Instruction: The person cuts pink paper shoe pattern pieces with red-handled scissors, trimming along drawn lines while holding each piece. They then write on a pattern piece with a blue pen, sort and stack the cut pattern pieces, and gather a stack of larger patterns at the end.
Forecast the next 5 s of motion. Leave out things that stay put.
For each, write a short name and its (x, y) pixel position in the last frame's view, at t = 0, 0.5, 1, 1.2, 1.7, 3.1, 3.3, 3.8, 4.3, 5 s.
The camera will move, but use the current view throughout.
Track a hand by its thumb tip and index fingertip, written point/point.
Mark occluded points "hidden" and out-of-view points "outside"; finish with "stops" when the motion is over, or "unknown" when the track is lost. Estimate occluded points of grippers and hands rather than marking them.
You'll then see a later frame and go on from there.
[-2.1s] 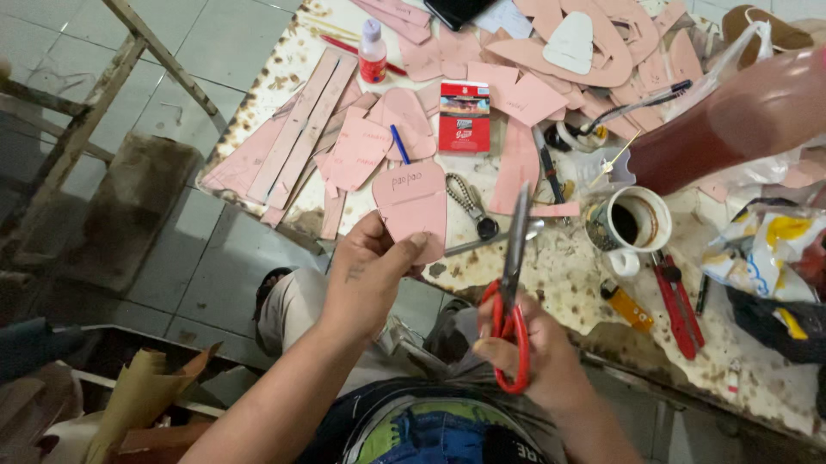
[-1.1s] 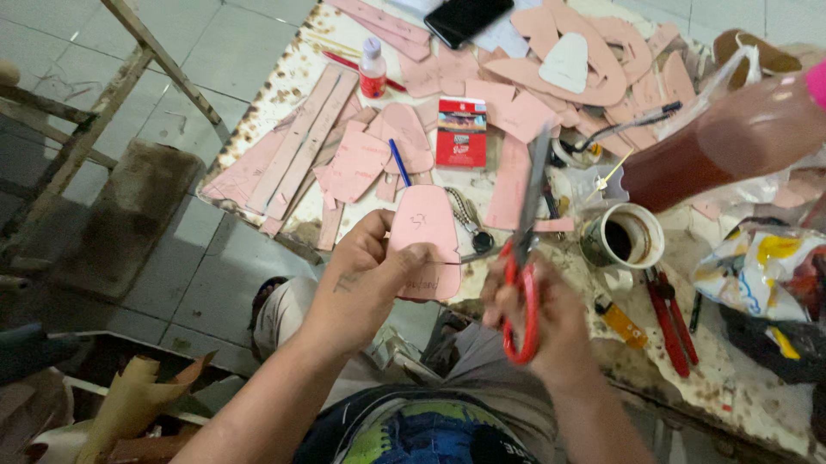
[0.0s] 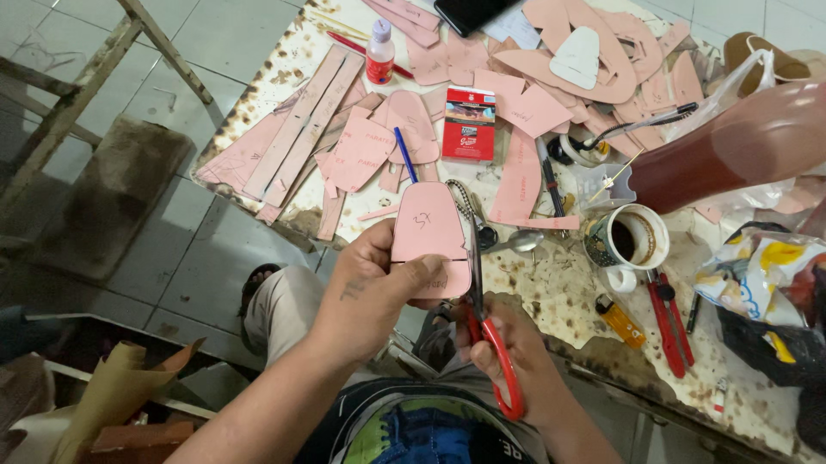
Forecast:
pink paper shoe pattern piece: (430, 240) (432, 249) (428, 246) (427, 246) (424, 246) (421, 248) (421, 248) (420, 253) (433, 279) (433, 280)
left hand: (433, 258)/(438, 242) (432, 266)/(439, 247) (429, 262)/(436, 249) (429, 263)/(432, 250) (426, 262)/(434, 250) (423, 265)/(429, 258) (424, 266)/(428, 260) (413, 244)/(418, 229) (430, 267)/(437, 257) (429, 266)/(438, 256)
right hand: (478, 345)/(458, 318) (486, 349)/(457, 323) (475, 348)/(459, 312) (473, 348)/(457, 312) (476, 349)/(456, 326) (469, 351)/(464, 343) (470, 352)/(462, 341) (470, 352)/(462, 343) (476, 356)/(474, 342) (472, 362)/(467, 347)

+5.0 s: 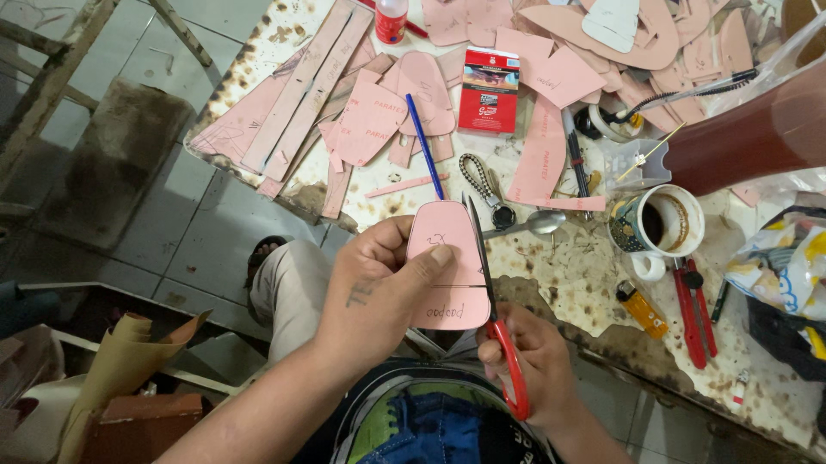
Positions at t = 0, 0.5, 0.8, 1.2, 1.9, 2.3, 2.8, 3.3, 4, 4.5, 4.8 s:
pink paper shoe pattern piece: (447, 266) (442, 276) (453, 301) (454, 302) (450, 309) (452, 319) (445, 322) (438, 322) (427, 328) (421, 327) (418, 328)
red-handled scissors: (494, 314) (487, 318) (496, 316) (496, 318) (496, 318) (501, 318) (500, 320) (502, 322) (506, 330) (510, 333) (512, 335)
left hand: (443, 251)/(452, 239) (439, 242)/(448, 236) (456, 264)/(468, 260) (455, 267)/(467, 262) (455, 266)/(470, 267) (461, 274)/(475, 281) (457, 276)/(470, 289) (460, 277)/(469, 289) (459, 290)/(466, 297) (459, 294)/(459, 303) (458, 295)/(457, 304)
right hand: (484, 350)/(478, 332) (468, 351)/(467, 325) (471, 349)/(463, 303) (471, 344)/(468, 303) (483, 352)/(471, 313) (495, 348)/(469, 304) (483, 348)/(473, 308) (490, 355)/(479, 304) (495, 366)/(490, 319) (502, 370)/(492, 327) (504, 373)/(492, 332)

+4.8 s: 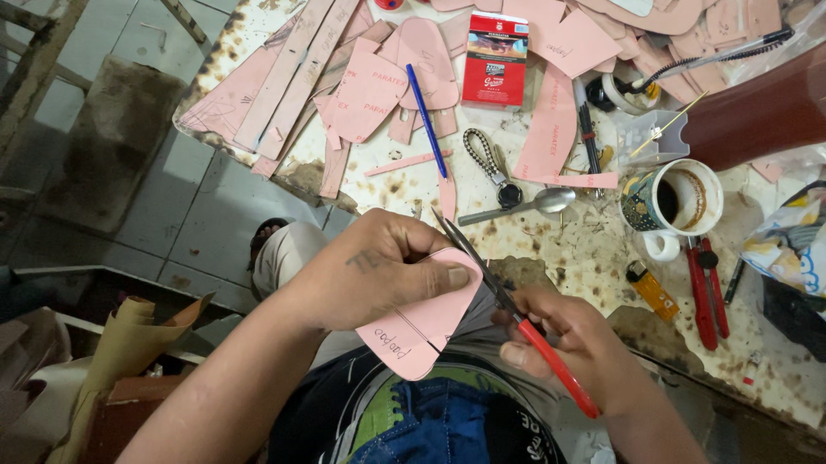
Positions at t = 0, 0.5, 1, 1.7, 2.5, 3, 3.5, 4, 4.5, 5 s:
pink paper shoe pattern piece: (422, 312) (420, 313) (421, 282) (418, 227) (423, 237) (425, 237) (423, 234) (422, 225) (419, 221) (417, 215)
red-handled scissors: (518, 317) (520, 319) (518, 306) (492, 286) (494, 283) (495, 281) (497, 288) stops
left hand: (462, 277)/(461, 287) (462, 282)/(459, 293) (415, 220)/(440, 219) (439, 233)/(459, 229) (441, 242)/(464, 245) (443, 245)/(463, 245) (440, 247)/(457, 249) (455, 246)/(456, 222) (452, 243)/(465, 244) (450, 241)/(462, 240)
right hand: (509, 355)/(498, 314) (512, 356)/(509, 325) (512, 337)/(503, 316) (472, 316)/(460, 279) (481, 312)/(469, 271) (484, 311)/(469, 276) (485, 312)/(474, 287) (480, 310)/(468, 282) (472, 309)/(462, 272) (474, 311)/(461, 274)

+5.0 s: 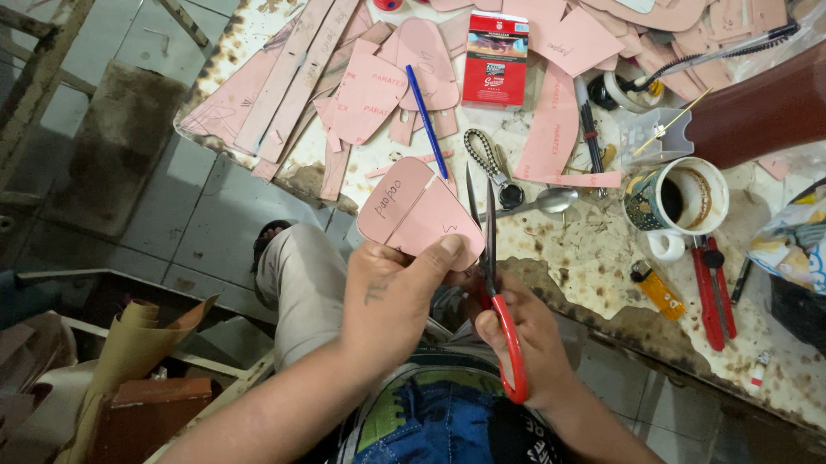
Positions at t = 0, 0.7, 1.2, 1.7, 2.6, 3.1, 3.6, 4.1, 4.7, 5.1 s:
pink paper shoe pattern piece: (418, 217) (421, 215) (424, 214) (423, 214) (421, 213) (440, 238) (439, 239) (431, 241) (441, 261) (442, 262)
left hand: (451, 242)/(463, 241) (451, 244)/(459, 240) (453, 246)/(458, 251) (453, 245)/(458, 239) (451, 244)/(460, 242) (444, 242)/(458, 233) (443, 243)/(455, 231) (431, 231)/(440, 212) (450, 247)/(455, 236) (450, 249)/(453, 241)
right hand: (477, 312)/(463, 275) (485, 321)/(473, 290) (490, 316)/(477, 304) (490, 323)/(482, 313) (489, 326)/(487, 314) (483, 325)/(473, 307) (484, 326)/(480, 307) (475, 333)/(470, 315) (473, 328)/(469, 303) (477, 329)/(473, 309)

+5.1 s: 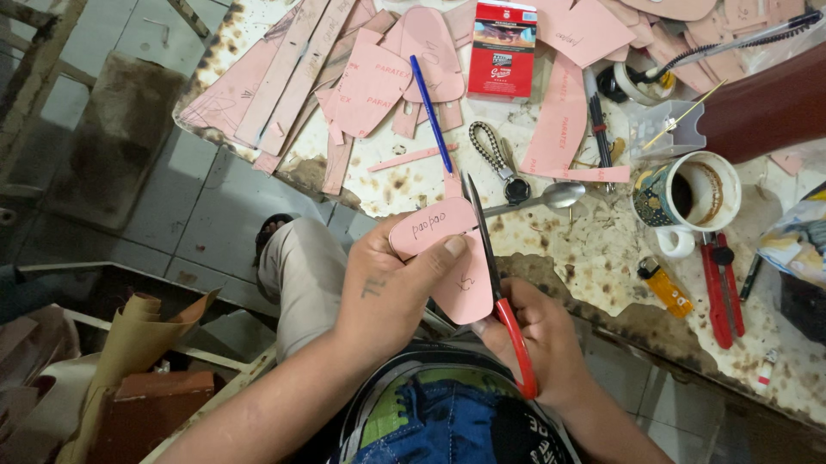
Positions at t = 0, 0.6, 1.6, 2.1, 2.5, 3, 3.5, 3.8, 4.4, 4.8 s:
pink paper shoe pattern piece: (447, 258) (451, 278) (449, 293) (448, 298) (444, 298) (441, 299) (438, 302) (434, 302) (441, 271) (438, 269)
red-handled scissors: (498, 296) (496, 292) (500, 299) (500, 301) (503, 303) (504, 305) (507, 311) (510, 316) (505, 302) (509, 305)
left hand: (455, 245)/(458, 236) (455, 242)/(465, 236) (458, 256)/(471, 245) (461, 259)/(472, 254) (462, 260)/(473, 257) (464, 266)/(475, 266) (464, 274)/(472, 275) (462, 278)/(466, 279) (457, 255)/(472, 254) (457, 257)/(469, 254)
right hand: (482, 325)/(477, 305) (469, 322)/(472, 279) (484, 327)/(476, 291) (486, 327)/(474, 294) (486, 334)/(476, 301) (491, 341)/(479, 297) (491, 348)/(484, 304) (495, 353)/(489, 309) (489, 337)/(484, 299) (495, 340)/(486, 307)

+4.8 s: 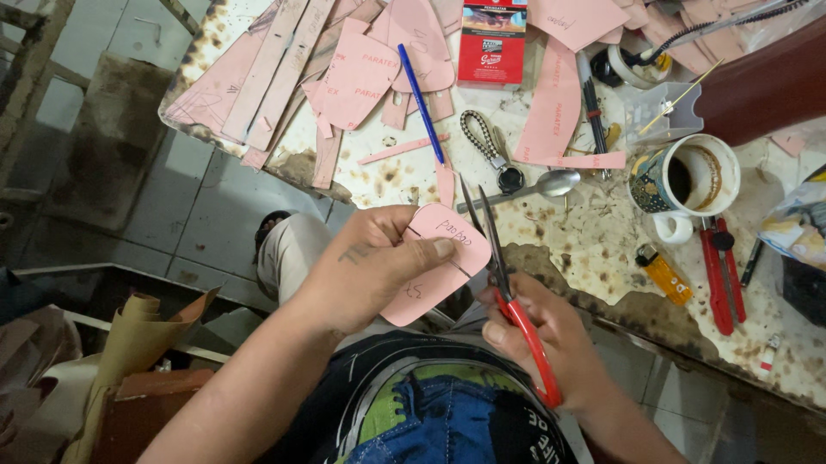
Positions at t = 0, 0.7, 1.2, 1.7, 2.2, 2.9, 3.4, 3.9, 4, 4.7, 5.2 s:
pink paper shoe pattern piece: (432, 262) (428, 263) (425, 267) (426, 268) (433, 288) (431, 291) (431, 302) (456, 223) (434, 230) (430, 240) (427, 240)
red-handled scissors: (507, 296) (513, 305) (515, 309) (518, 311) (508, 309) (513, 312) (505, 313) (515, 269) (501, 275) stops
left hand: (451, 249)/(463, 245) (445, 252)/(462, 251) (445, 255)/(452, 257) (444, 257)/(445, 261) (453, 257)/(463, 273) (450, 258)/(453, 278) (453, 274)/(460, 292) (466, 268)/(475, 215) (468, 244)/(474, 215) (457, 245)/(464, 221) (454, 247)/(460, 215)
right hand: (493, 331)/(484, 298) (499, 341)/(497, 313) (501, 345)/(503, 318) (506, 347)/(512, 323) (492, 345)/(493, 316) (501, 346)/(505, 322) (491, 346)/(492, 323) (485, 296)/(479, 292) (475, 305)/(472, 283) (480, 301)/(463, 268) (483, 301)/(475, 259)

